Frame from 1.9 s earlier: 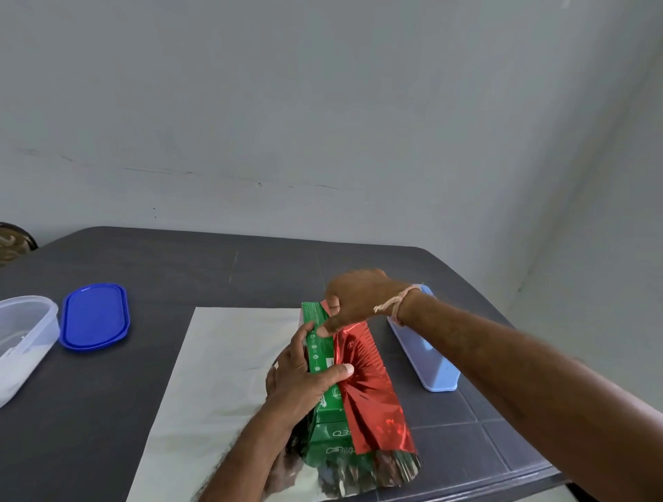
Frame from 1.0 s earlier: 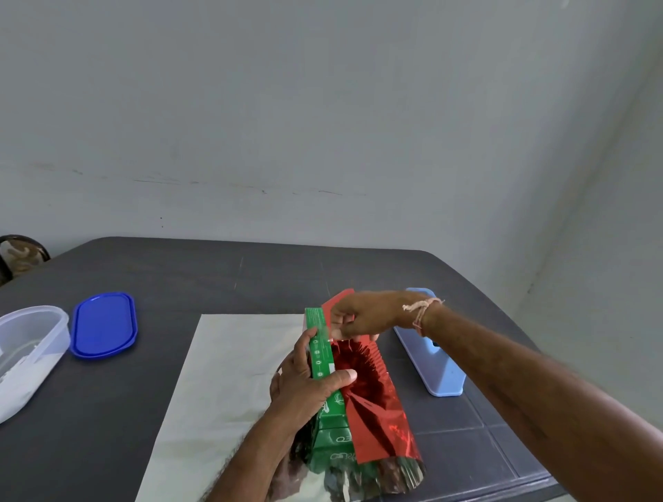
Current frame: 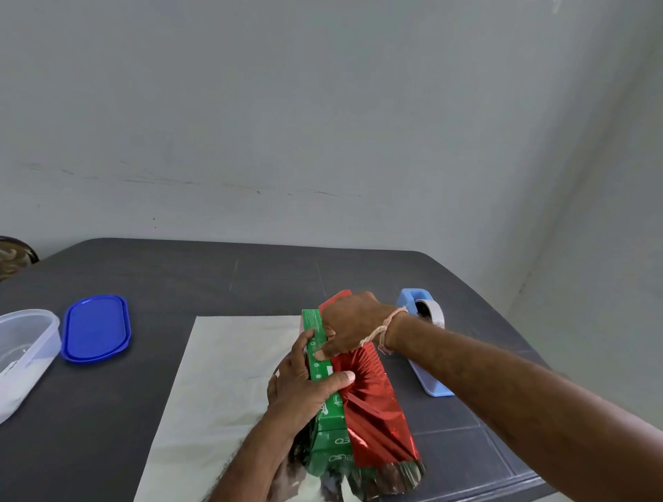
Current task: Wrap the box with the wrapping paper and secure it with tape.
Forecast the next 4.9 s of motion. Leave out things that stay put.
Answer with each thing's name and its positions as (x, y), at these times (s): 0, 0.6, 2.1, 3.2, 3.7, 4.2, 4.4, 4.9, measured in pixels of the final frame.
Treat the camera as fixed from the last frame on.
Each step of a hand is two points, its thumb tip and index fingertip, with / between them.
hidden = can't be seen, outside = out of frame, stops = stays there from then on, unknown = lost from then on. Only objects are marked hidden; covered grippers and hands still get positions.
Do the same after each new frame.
right hand: (315, 356)/(339, 336) (317, 346)/(333, 327) (353, 313)/(364, 311) (448, 337)/(446, 341) (453, 344)/(453, 352) (451, 358)/(451, 367) (460, 363)/(454, 374) (458, 367)/(450, 376)

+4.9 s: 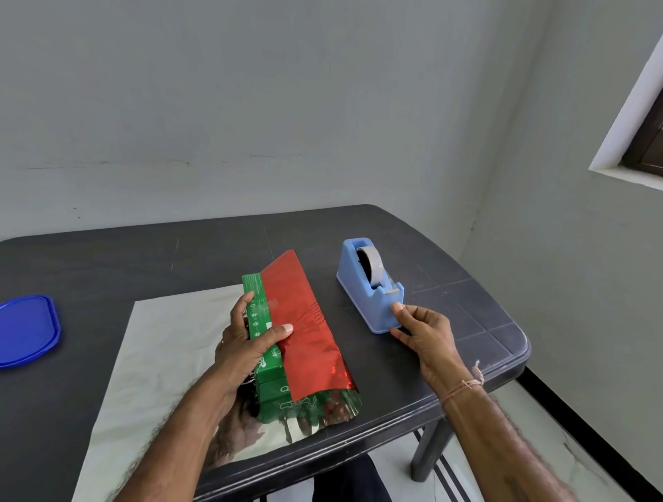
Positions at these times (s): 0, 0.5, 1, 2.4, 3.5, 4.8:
piece of clear tape: hidden (397, 316) (319, 288) (265, 276) (264, 278) hidden
right hand: (395, 303)/(391, 313) (394, 321)/(392, 327) (329, 296)/(331, 297) (264, 281)/(269, 275) (260, 277)/(268, 258) (270, 258)/(281, 249)

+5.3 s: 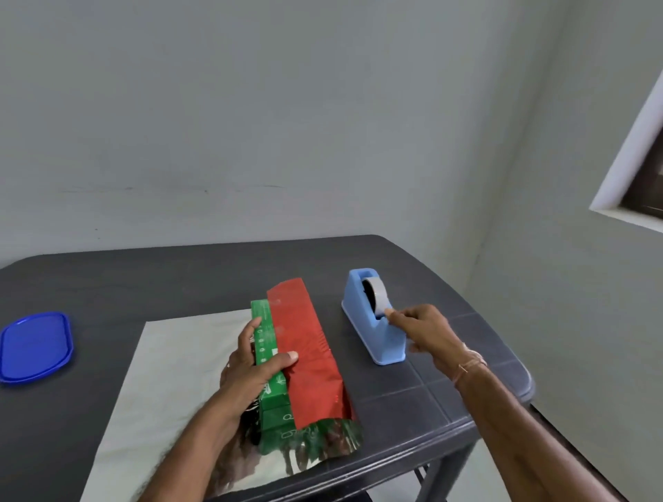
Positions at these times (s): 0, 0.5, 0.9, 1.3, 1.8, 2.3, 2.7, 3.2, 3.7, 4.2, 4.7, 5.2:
piece of clear tape: hidden hidden hidden hidden hidden hidden (398, 341) (332, 328) (316, 340) (308, 346) stops
left hand: (299, 352)/(266, 314) (295, 351)/(265, 315) (295, 353)/(266, 314) (295, 352)/(265, 315) (298, 352)/(265, 314) (298, 353)/(266, 314) (299, 351)/(265, 314) (301, 345)/(263, 309) (292, 367)/(288, 338) (289, 369)/(280, 338) (298, 394)/(289, 353) (292, 375)/(294, 378)
right hand: (386, 312)/(392, 327) (389, 310)/(397, 316) (392, 314)/(394, 321) (392, 322)/(394, 327) (401, 325)/(397, 335) (399, 328)/(396, 339) (396, 344)/(395, 351) (340, 339)/(340, 342) (321, 349)/(323, 352) (317, 360)/(314, 359) (315, 366)/(313, 360) (315, 366)/(313, 359)

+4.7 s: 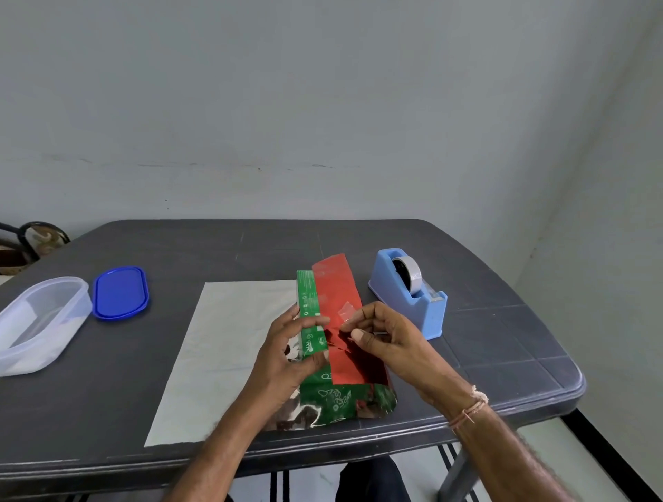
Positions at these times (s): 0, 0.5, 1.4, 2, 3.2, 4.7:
piece of clear tape: (347, 313) (348, 313) (343, 314) (331, 332) (326, 340) (318, 332)
left hand: (335, 355)/(329, 319) (332, 337)/(333, 340) (338, 347)/(327, 321) (339, 355)/(324, 322) (338, 356)/(323, 323) (340, 360)/(320, 320)
right hand: (353, 332)/(351, 327) (353, 333)/(351, 326) (353, 330)/(348, 328) (339, 339)/(339, 341) (332, 346)/(330, 338) (318, 335)/(320, 333)

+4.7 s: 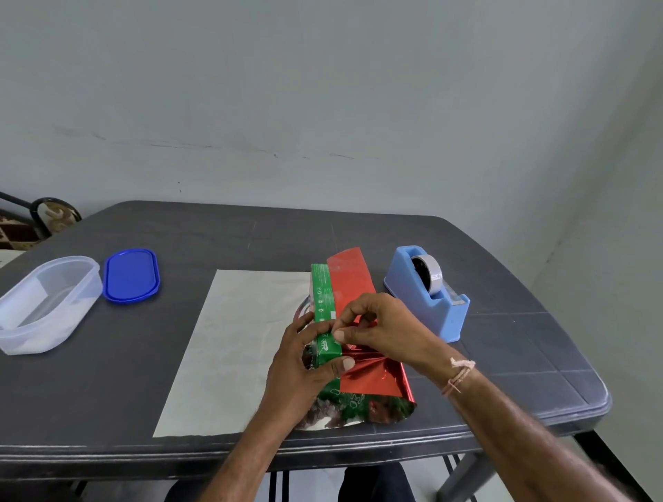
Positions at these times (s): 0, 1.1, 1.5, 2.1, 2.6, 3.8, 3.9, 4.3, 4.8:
red and silver foil wrapping paper: (354, 350) (358, 354) (361, 356) (355, 342) (322, 346) (314, 349) (314, 348) (305, 348) (300, 346)
left hand: (358, 362)/(339, 318) (354, 361)/(337, 318) (354, 362)/(336, 316) (355, 362)/(335, 310) (227, 329)/(198, 333) (221, 326)/(192, 328) (222, 325)/(193, 329) (219, 327)/(188, 338) (213, 331)/(189, 345)
right hand: (335, 333)/(337, 331) (331, 336)/(340, 312) (319, 339)/(338, 304) (355, 327)/(373, 298) (353, 314)/(365, 298) (339, 297)/(331, 289) (333, 301)/(326, 293) (331, 301)/(327, 288) (330, 305)/(334, 283)

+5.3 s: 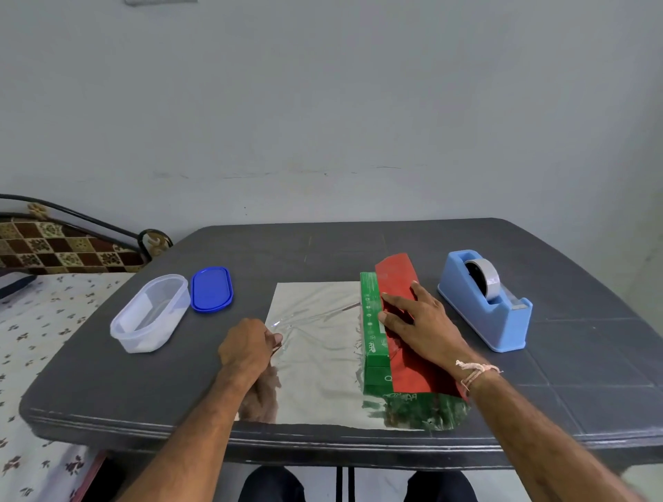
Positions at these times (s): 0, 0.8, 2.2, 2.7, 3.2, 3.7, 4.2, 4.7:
red and silver foil wrapping paper: (354, 350) (354, 352) (384, 344) (389, 349) (386, 344) (387, 338) (391, 338) (383, 335)
green cardboard box: (374, 328) (373, 329) (356, 368) (357, 381) (357, 381) (357, 381) (357, 381) hidden
left hand: (277, 334)/(266, 350) (268, 318)/(265, 328) (391, 305)/(393, 267) (414, 309)/(407, 279) (431, 318)/(398, 261) (372, 338)/(385, 303) (409, 354)/(383, 300) (359, 381)/(345, 364)
right hand: (379, 312)/(384, 291) (379, 313)/(384, 292) (411, 280)/(402, 274) (426, 274)/(414, 296) (400, 291)/(412, 304) (408, 297)/(414, 307) (407, 324)/(422, 309) (415, 324)/(420, 314)

